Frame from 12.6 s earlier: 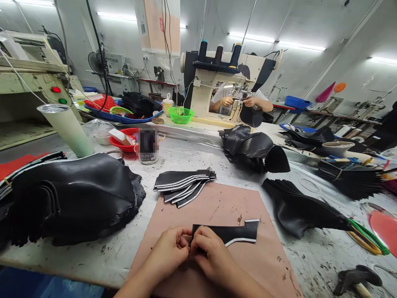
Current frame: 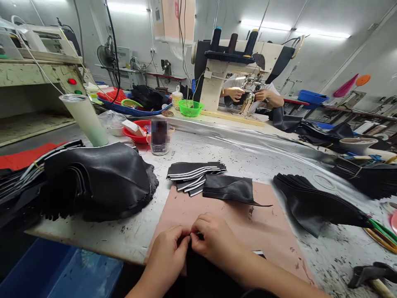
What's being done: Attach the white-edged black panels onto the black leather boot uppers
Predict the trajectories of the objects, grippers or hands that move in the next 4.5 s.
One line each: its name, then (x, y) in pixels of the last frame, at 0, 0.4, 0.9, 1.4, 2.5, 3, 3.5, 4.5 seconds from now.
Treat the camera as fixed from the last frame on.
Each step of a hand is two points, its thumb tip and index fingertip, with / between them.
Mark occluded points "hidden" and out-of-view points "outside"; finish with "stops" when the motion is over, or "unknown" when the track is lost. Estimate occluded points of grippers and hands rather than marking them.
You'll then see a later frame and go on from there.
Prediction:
white-edged black panel: (226, 184) (226, 184) (226, 184) (225, 182) (216, 206) stops
black leather boot upper: (211, 273) (211, 268) (226, 263) (223, 258) (222, 268) (224, 269) (230, 273) (245, 275)
curved black leather piece: (234, 193) (234, 193) (234, 193) (230, 192) (223, 219) (222, 220) (220, 219) (230, 231)
left hand: (187, 235)/(194, 241) (188, 233)/(190, 242) (182, 232)/(191, 238) (172, 260)/(192, 241) (189, 264)/(197, 242) (194, 265)/(199, 242) (213, 280)/(203, 232) (224, 286)/(218, 232)
right hand: (195, 234)/(191, 237) (195, 229)/(195, 235) (272, 276)/(282, 290) (230, 200)/(215, 193) (225, 232)/(202, 223) (223, 233)/(202, 223) (225, 236)/(216, 230) (264, 232)/(245, 225)

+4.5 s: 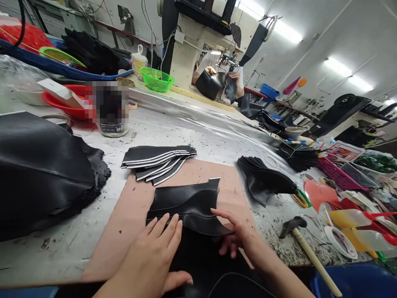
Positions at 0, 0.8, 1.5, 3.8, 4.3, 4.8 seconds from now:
white-edged black panel: (183, 197) (179, 194) (174, 193) (215, 117) stops
black leather boot upper: (208, 263) (199, 254) (194, 244) (222, 127) stops
curved black leather piece: (195, 221) (192, 218) (189, 215) (218, 122) stops
white-edged black panel: (156, 153) (156, 153) (156, 153) (156, 153) (144, 157) (167, 200)
left hand: (186, 280)/(182, 225) (187, 271)/(190, 225) (214, 270)/(212, 232) unknown
right hand: (227, 219)/(210, 212) (216, 218)/(202, 205) (226, 215)/(230, 216) (143, 118)/(120, 110) (126, 161)/(128, 147) (156, 201)/(155, 205)

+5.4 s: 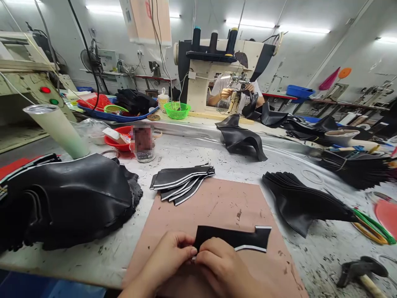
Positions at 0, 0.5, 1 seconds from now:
left hand: (198, 251)/(198, 252) (192, 260)/(203, 259) (191, 261)/(204, 255)

